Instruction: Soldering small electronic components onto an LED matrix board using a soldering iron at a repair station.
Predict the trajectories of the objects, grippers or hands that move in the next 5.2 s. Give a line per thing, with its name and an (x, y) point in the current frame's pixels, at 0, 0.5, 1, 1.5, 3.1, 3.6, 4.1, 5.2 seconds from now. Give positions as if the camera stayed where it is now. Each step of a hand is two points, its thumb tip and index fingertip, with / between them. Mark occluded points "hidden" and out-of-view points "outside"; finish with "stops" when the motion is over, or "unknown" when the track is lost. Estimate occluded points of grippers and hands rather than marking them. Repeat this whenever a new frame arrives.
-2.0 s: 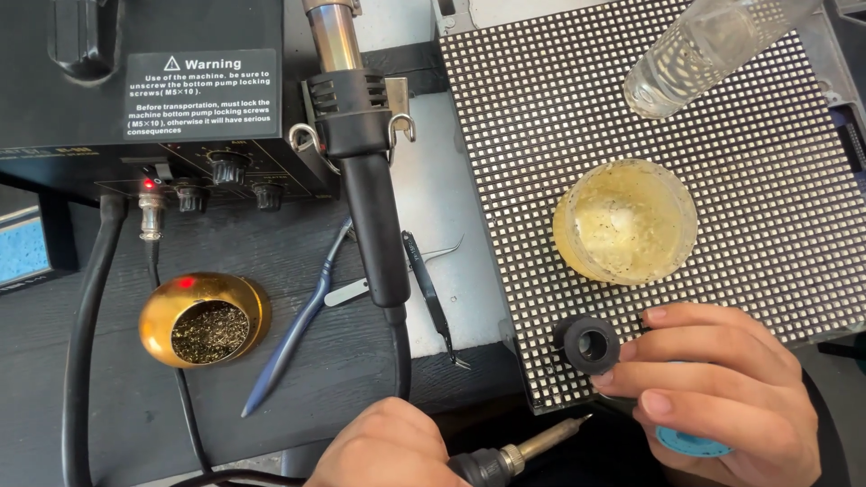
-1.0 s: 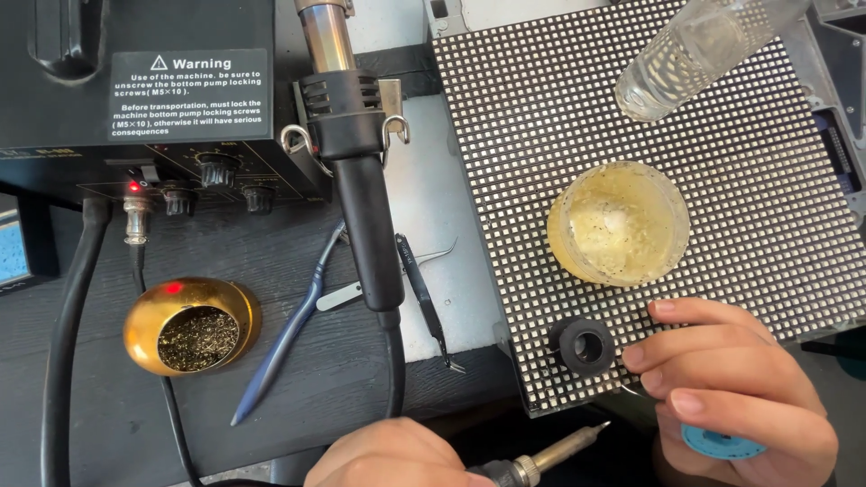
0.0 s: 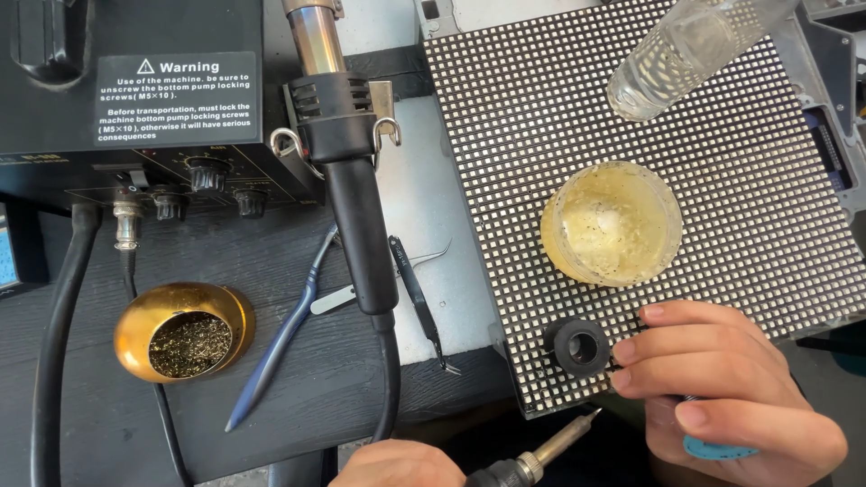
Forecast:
soldering iron: (529, 467) (529, 460) (534, 455) (537, 450) hidden (538, 450) (546, 457) (547, 456)
left hand: (409, 467)/(421, 486) (431, 477)/outside (432, 472)/outside (444, 458)/outside unknown
right hand: (654, 399)/(709, 418) (644, 398)/(687, 407) (632, 394)/(686, 410) (630, 398)/(684, 411) (653, 395)/(693, 407) (661, 403)/(705, 422) (657, 399)/(702, 422) (653, 416)/(693, 423)

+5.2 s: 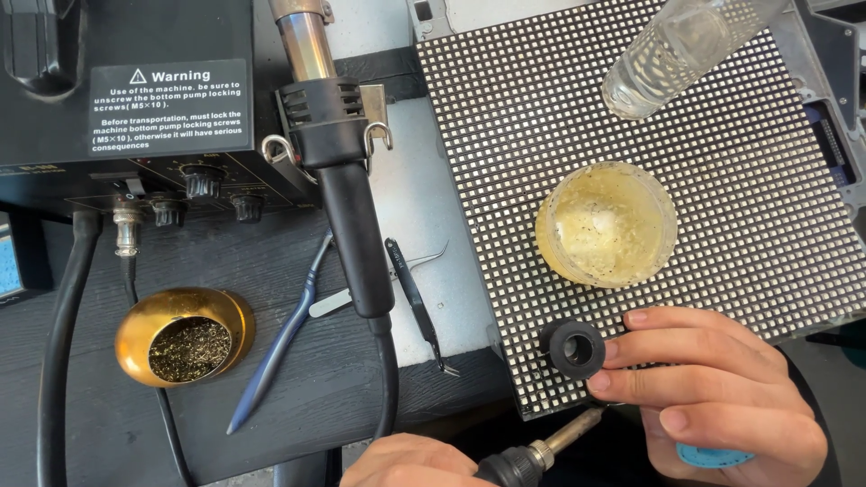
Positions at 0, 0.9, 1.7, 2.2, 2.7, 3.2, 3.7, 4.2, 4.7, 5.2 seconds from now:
left hand: (402, 469)/(357, 484) (403, 469)/(358, 473) (378, 473)/outside (381, 471)/outside (402, 466)/(354, 475) (387, 473)/(349, 476) (467, 482)/(500, 469) stops
right hand: (640, 413)/(678, 419) (656, 414)/(679, 419) (640, 403)/(678, 416) (641, 404)/(679, 416) (641, 406)/(680, 415) (641, 402)/(683, 412) (641, 396)/(677, 407) (640, 394)/(674, 409) (641, 398)/(669, 409) (642, 404)/(674, 415)

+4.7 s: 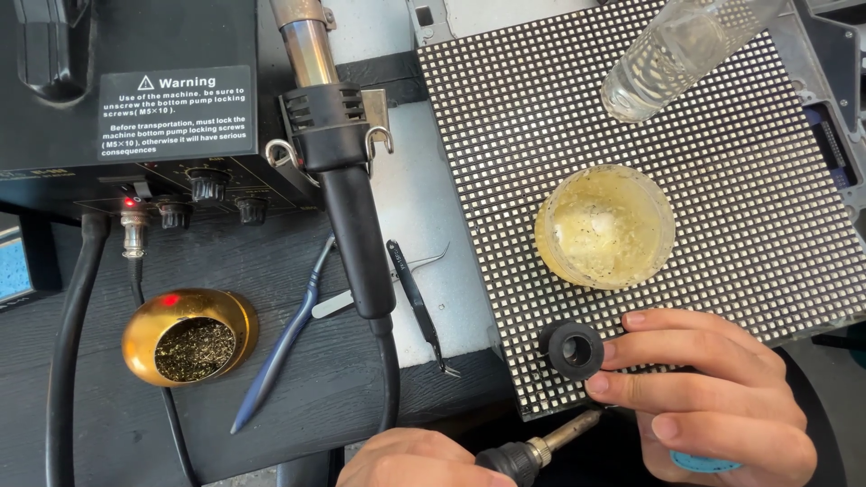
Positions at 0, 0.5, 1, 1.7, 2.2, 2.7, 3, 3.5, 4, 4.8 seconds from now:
left hand: outside/(500, 476) outside/(500, 477) (464, 484)/(500, 474) (462, 477)/(499, 477) (509, 422)/(533, 441) outside/(503, 482) outside/(499, 480) outside/(504, 484) outside/(501, 478) (473, 479)/(502, 484)

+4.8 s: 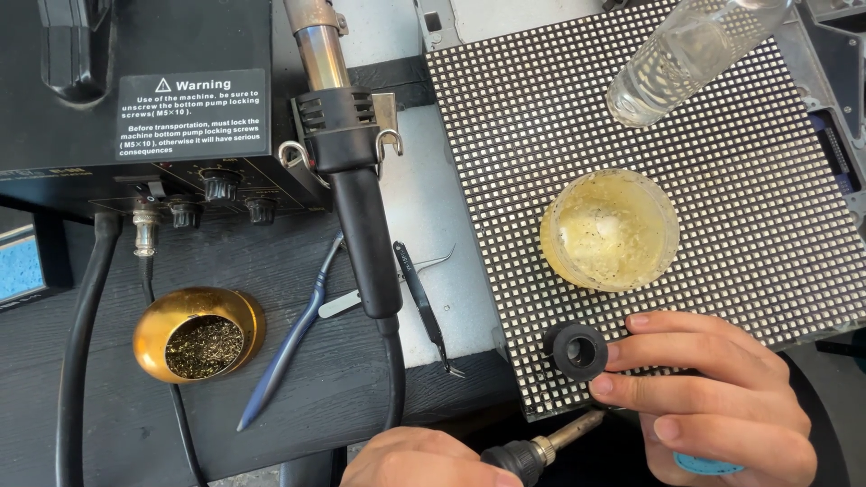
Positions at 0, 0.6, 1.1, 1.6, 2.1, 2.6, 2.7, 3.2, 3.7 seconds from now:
left hand: (476, 478)/(506, 483) outside/(505, 481) (455, 464)/(500, 479) (455, 470)/(497, 477) outside/(505, 479) outside/(504, 477) outside/(504, 474) outside/(499, 477) (461, 485)/(498, 478)

